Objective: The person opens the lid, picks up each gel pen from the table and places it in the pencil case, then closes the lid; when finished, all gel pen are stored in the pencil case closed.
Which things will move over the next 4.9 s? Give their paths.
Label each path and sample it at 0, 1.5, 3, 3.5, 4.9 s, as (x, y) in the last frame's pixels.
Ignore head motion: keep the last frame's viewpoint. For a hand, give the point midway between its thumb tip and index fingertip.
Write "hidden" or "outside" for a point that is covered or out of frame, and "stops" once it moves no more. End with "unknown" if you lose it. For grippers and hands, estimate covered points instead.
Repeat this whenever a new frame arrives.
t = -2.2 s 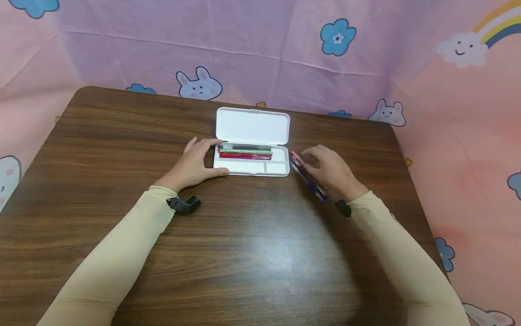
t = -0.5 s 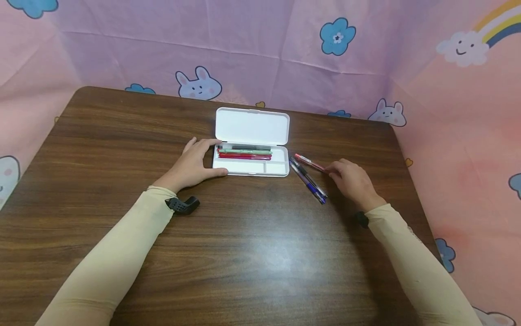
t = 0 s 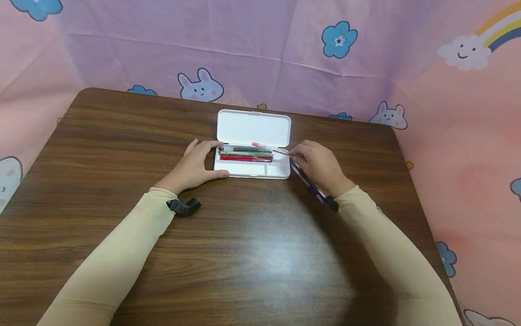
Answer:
red gel pen: (272, 149) (245, 159) stops
black gel pen: (308, 177) (308, 177) (311, 172) (311, 172) (242, 148)
right hand: (284, 157) (286, 157) (321, 181) (321, 181) (254, 148)

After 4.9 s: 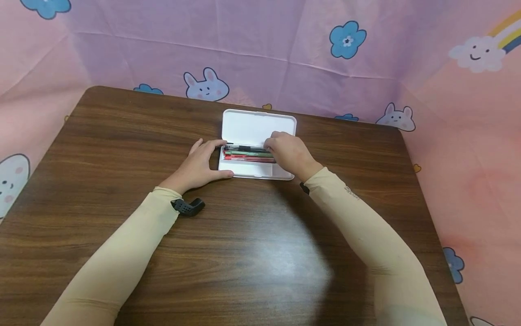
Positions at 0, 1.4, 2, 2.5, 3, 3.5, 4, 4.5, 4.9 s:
blue gel pen: hidden (311, 184) (313, 184) (316, 180) (314, 159) (261, 146) (253, 151) stops
right hand: (259, 149) (311, 193) (315, 195) (323, 188) (320, 167) (272, 151) (264, 153) stops

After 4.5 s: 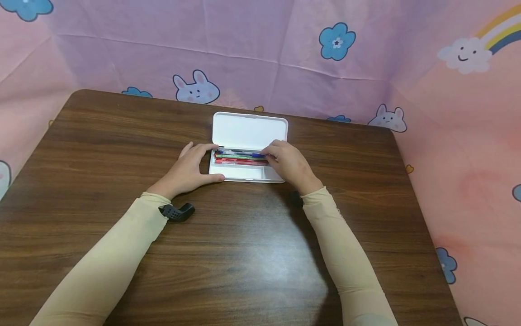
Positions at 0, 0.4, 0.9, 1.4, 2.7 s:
white plastic pencil case: (249, 149) (249, 149) (249, 149) (249, 149) (250, 163)
right hand: (255, 156) (256, 155) (253, 159) (264, 152) (280, 160)

